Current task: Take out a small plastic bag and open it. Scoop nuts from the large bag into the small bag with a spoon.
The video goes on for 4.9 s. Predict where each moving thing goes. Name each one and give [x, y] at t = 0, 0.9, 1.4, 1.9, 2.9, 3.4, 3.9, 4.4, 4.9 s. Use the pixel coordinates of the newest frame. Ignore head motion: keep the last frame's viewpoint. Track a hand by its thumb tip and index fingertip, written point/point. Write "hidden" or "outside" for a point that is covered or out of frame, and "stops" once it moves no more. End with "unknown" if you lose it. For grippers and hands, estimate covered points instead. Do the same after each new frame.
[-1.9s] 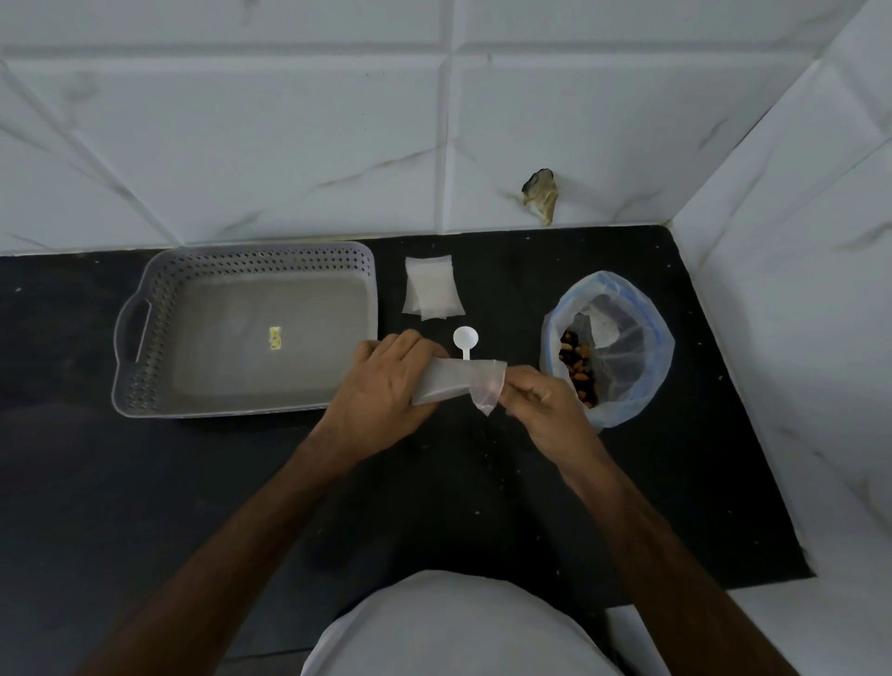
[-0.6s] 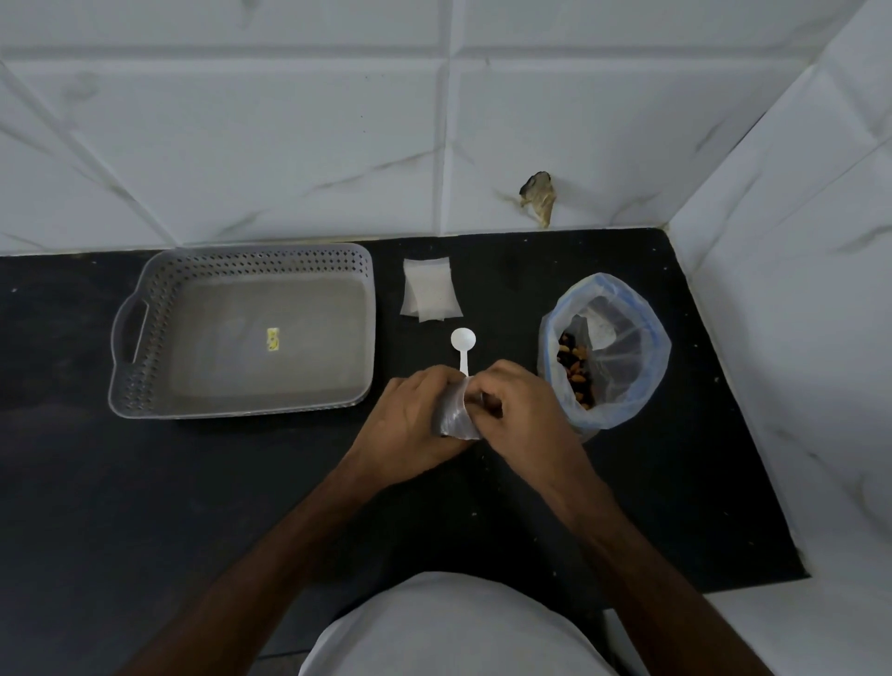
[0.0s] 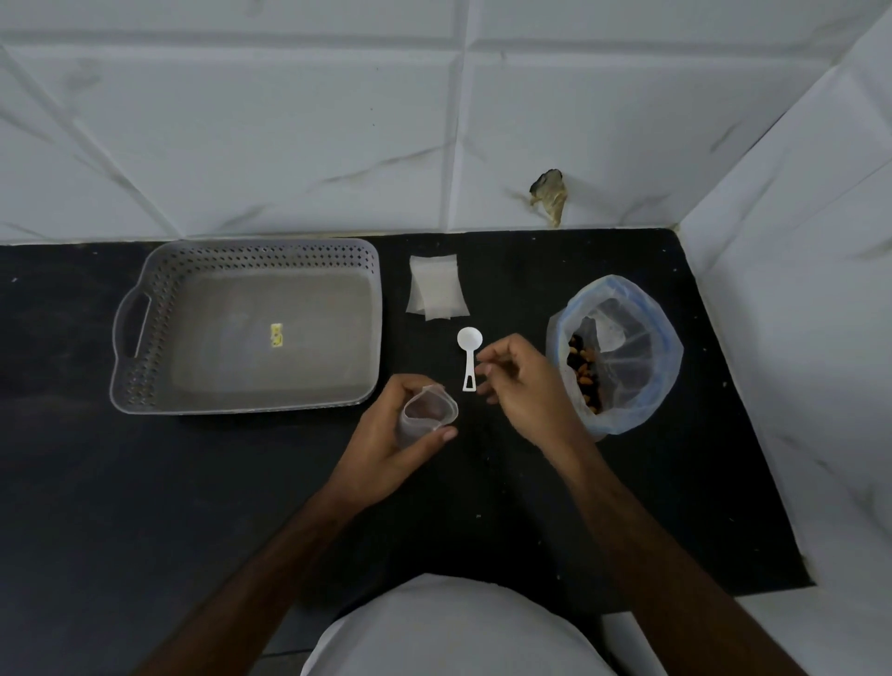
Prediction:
small clear zip bag: [426, 414] [404, 389] [543, 392] [564, 391] [568, 398] [563, 402] [538, 379] [525, 372] [515, 365]
white plastic measuring spoon: [470, 354] [467, 349] [685, 349] [603, 347] [597, 362] [587, 385] [581, 354] [623, 339] [573, 354]
large blue-rimmed bag of nuts: [615, 357] [615, 357] [615, 357] [615, 357] [615, 357] [603, 388] [590, 375] [593, 368] [593, 368]
left hand: [451, 427]/[441, 388] [425, 404]/[415, 358] [559, 406]/[569, 364] [565, 403]/[579, 366] [570, 410]/[582, 377] [568, 413]/[579, 384] [541, 393]/[551, 359] [532, 388]/[536, 353] [535, 373]/[529, 349]
right hand: [488, 367]/[480, 358] [458, 358]/[457, 375] [698, 364]/[679, 372] [611, 350]/[611, 337] [593, 350]/[594, 342] [580, 376]/[575, 379] [588, 359]/[579, 354] [636, 350]/[623, 345] [582, 367]/[569, 368]

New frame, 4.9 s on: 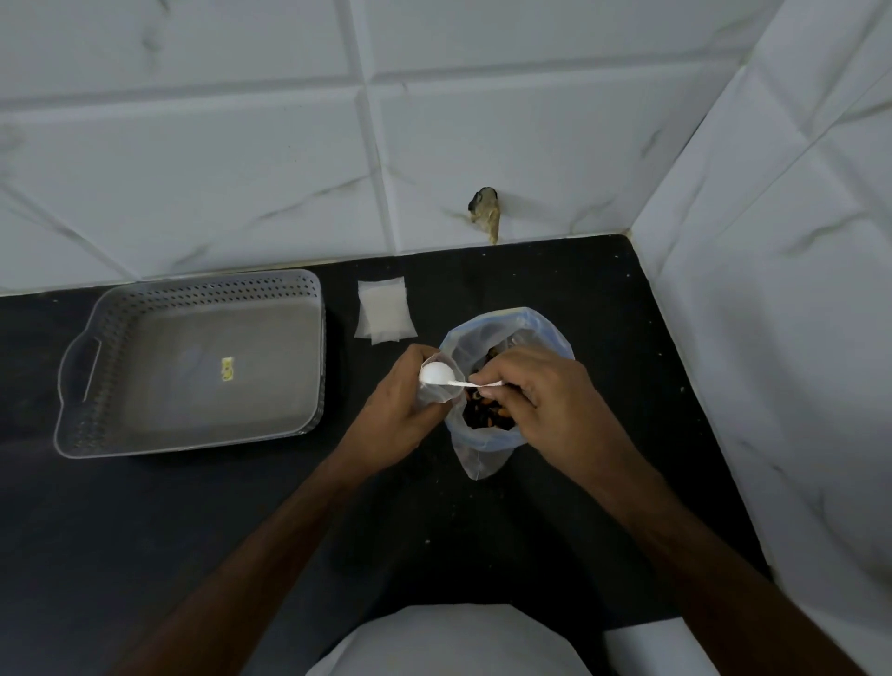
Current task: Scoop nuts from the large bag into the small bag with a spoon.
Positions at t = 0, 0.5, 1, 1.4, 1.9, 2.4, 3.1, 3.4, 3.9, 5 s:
small clear zip bag: [436, 387] [430, 383] [431, 400] [439, 400] [435, 405] [420, 398] [433, 395] [431, 389] [425, 390] [437, 374]
white plastic measuring spoon: [453, 379] [513, 346] [511, 382] [505, 404] [491, 407] [488, 396] [496, 382] [468, 387] [487, 401] [486, 361]
left hand: [457, 394]/[449, 370] [446, 394]/[437, 359] [454, 406]/[448, 381] [458, 401]/[449, 382] [456, 404]/[447, 385] [442, 401]/[434, 379] [458, 403]/[438, 378] [449, 400]/[430, 377] [442, 399]/[427, 379] [454, 385]/[441, 359]
right hand: [491, 387]/[478, 389] [545, 352]/[537, 342] [517, 391]/[521, 368] [517, 386]/[514, 387] [503, 391]/[496, 391] [507, 393]/[497, 391] [511, 385]/[500, 382] [489, 391]/[481, 391] [494, 389]/[493, 384] [504, 360]/[492, 356]

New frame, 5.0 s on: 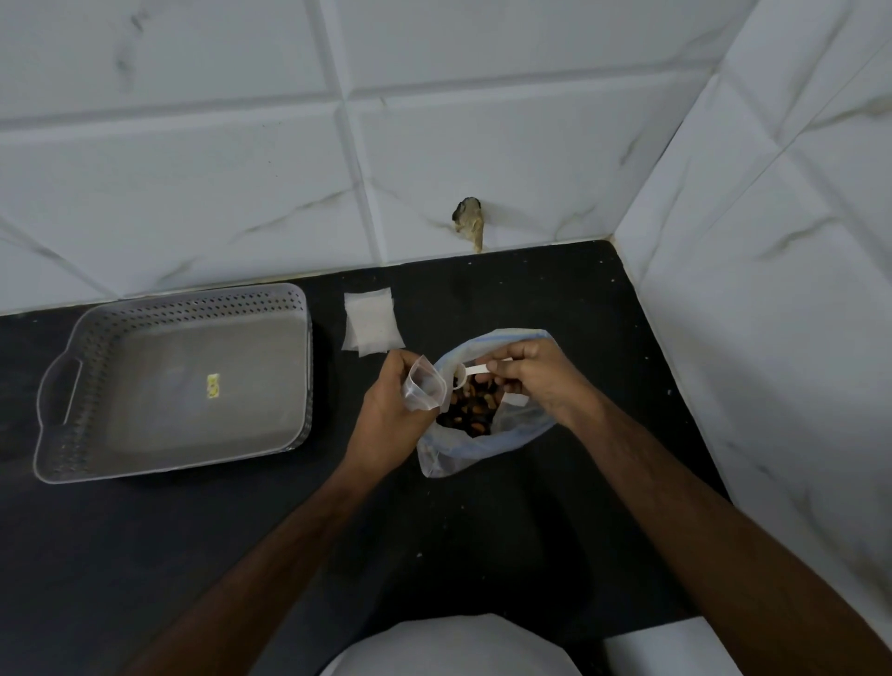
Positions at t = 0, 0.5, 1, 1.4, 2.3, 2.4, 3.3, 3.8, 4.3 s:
small clear zip bag: [424, 386] [411, 385] [401, 394] [393, 393] [420, 404] [419, 405] [421, 399] [417, 404] [401, 404]
white plastic measuring spoon: [472, 371] [484, 373] [413, 382] [405, 382] [466, 370] [464, 366] [466, 412] [455, 405] [459, 401]
large blue-rimmed bag of nuts: [486, 400] [483, 391] [483, 391] [483, 391] [483, 391] [483, 391] [484, 398] [477, 403] [461, 405]
left hand: [441, 397]/[426, 372] [431, 398]/[416, 368] [433, 395]/[408, 373] [429, 392]/[404, 371] [443, 418]/[431, 392] [441, 419]/[430, 395] [443, 412]/[432, 390] [442, 416]/[429, 394] [422, 417]/[411, 387]
right hand: [491, 370]/[479, 366] [517, 371]/[502, 364] [444, 377]/[423, 370] [439, 381]/[420, 374] [486, 383]/[477, 378] [487, 386]/[478, 384] [480, 396]/[469, 403] [474, 402]/[454, 399] [496, 398]/[475, 391]

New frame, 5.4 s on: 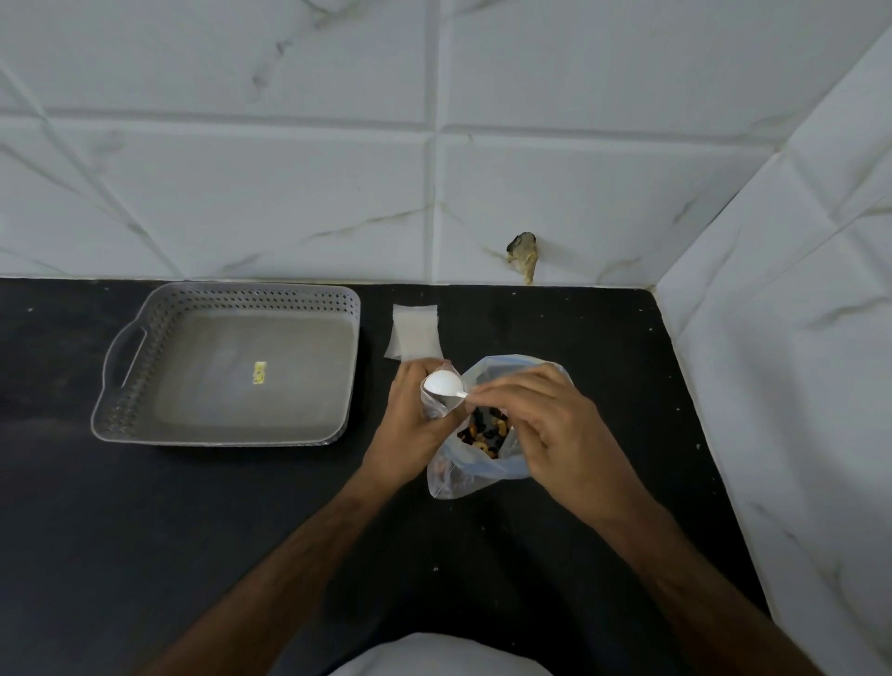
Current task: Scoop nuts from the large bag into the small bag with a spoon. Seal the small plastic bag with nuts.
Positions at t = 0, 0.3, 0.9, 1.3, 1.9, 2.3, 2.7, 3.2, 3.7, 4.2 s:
small clear zip bag: [440, 397] [438, 395] [430, 402] [436, 414] [395, 399] [367, 417] [366, 416] [369, 402] [381, 378] [387, 357]
white plastic measuring spoon: [450, 386] [484, 368] [499, 418] [500, 429] stops
left hand: [474, 404]/[454, 374] [472, 403]/[453, 369] [462, 411]/[445, 389] [467, 421]/[450, 398] [438, 414]/[391, 377] [352, 381]/[359, 385] [348, 379]/[353, 386] [366, 381]/[354, 393] [360, 355]/[358, 358] [380, 340]/[378, 337]
right hand: [494, 427]/[481, 397] [531, 392]/[516, 366] [511, 422]/[509, 407] [546, 406]/[535, 387] [406, 409]/[406, 384] [403, 378]/[385, 366] [383, 383]/[385, 384] [376, 381]/[386, 384] [394, 353]/[409, 353] [388, 343]/[395, 340]

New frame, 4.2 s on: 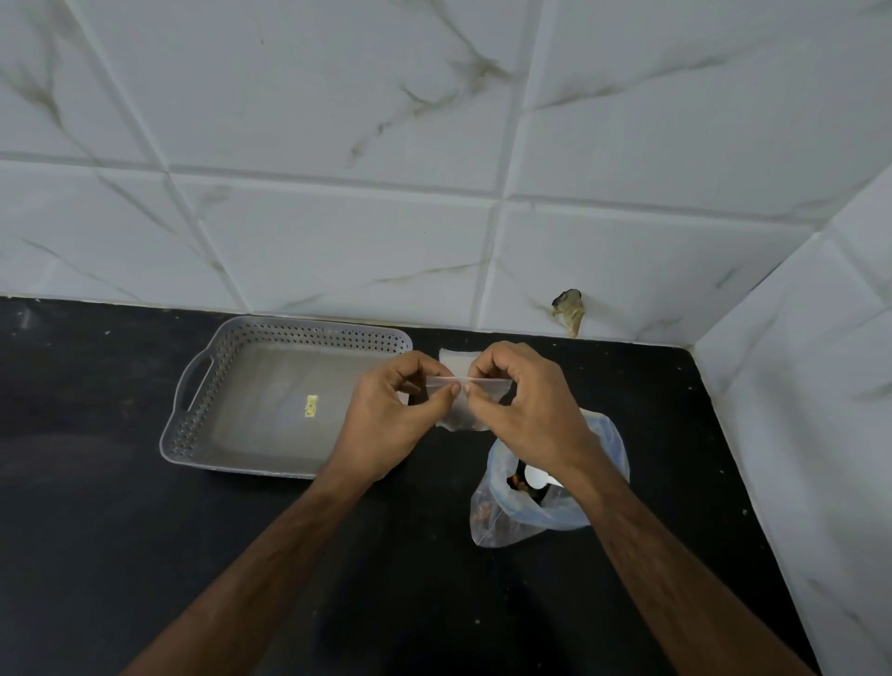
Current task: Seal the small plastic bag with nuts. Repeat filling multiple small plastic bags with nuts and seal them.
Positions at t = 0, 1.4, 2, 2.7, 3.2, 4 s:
small clear zip bag: [461, 401] [505, 356] [510, 374] stops
small clear zip bag: hidden hidden [465, 371] [475, 355] [464, 391] [477, 430]
left hand: [457, 386]/[454, 383] [447, 343]/[458, 349] [470, 413]/[474, 374] [458, 343]/[461, 343] [425, 406]/[426, 388] [476, 426]/[477, 427]
right hand: [464, 389]/[470, 386] [523, 334]/[526, 336] [527, 358]/[519, 351] [538, 348]/[535, 330] [508, 407]/[506, 407] [483, 445]/[492, 434]

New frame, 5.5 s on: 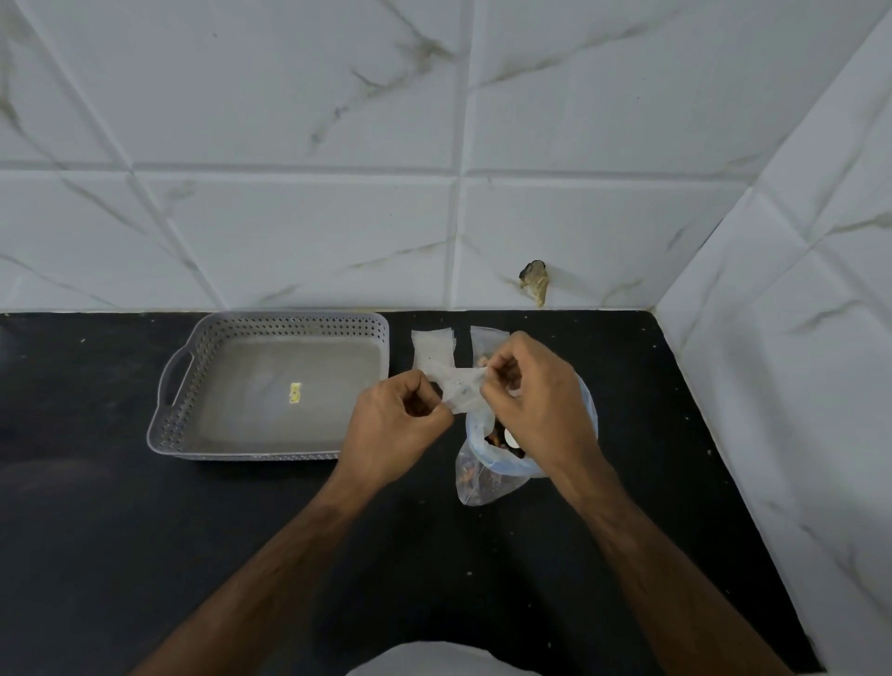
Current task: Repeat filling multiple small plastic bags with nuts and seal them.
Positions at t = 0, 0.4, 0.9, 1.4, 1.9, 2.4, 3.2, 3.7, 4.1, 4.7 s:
white plastic measuring spoon: [511, 439] [516, 439] [523, 438] [529, 438] [517, 438] [562, 401] [541, 413] [526, 433] [525, 436] [552, 408]
large blue-rimmed bag of nuts: [519, 440] [519, 440] [519, 440] [519, 440] [519, 440] [554, 416] [558, 409] stops
small clear zip bag: [460, 389] [462, 403] [463, 445] [468, 463] [488, 459] [509, 435] [502, 458] [514, 466] [511, 464] [476, 430]
left hand: [448, 407]/[437, 414] [455, 419]/[450, 430] [474, 461]/[467, 400] [467, 481]/[468, 445] [477, 472]/[494, 435] [507, 453]/[515, 433] [514, 467]/[518, 444] [519, 477]/[517, 444] [519, 475]/[533, 442] [494, 445]/[493, 430]
right hand: [483, 376]/[491, 372] [485, 394]/[476, 386] [458, 439]/[464, 434] [564, 426]/[560, 421] [543, 424]/[539, 425] [586, 422]/[593, 408] [561, 406]/[561, 395] [546, 415]/[544, 415] [553, 421]/[542, 424] [586, 407]/[569, 401]

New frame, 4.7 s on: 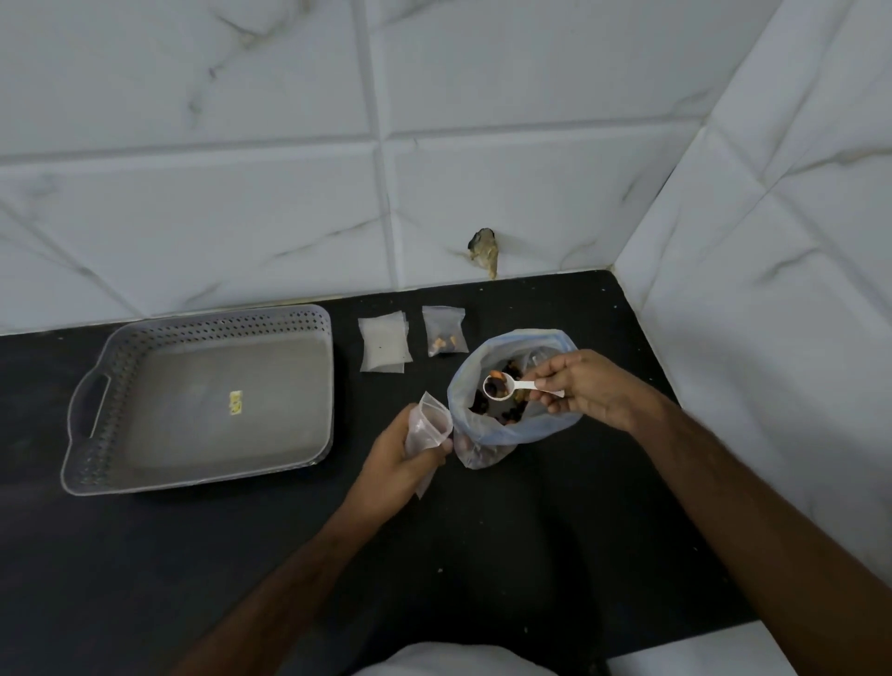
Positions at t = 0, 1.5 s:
white plastic measuring spoon: [514, 386] [512, 338]
small clear zip bag: [428, 431] [438, 390]
left hand: [449, 444]/[446, 428] [451, 404]/[448, 376]
right hand: [544, 389]/[527, 385] [551, 354]/[540, 344]

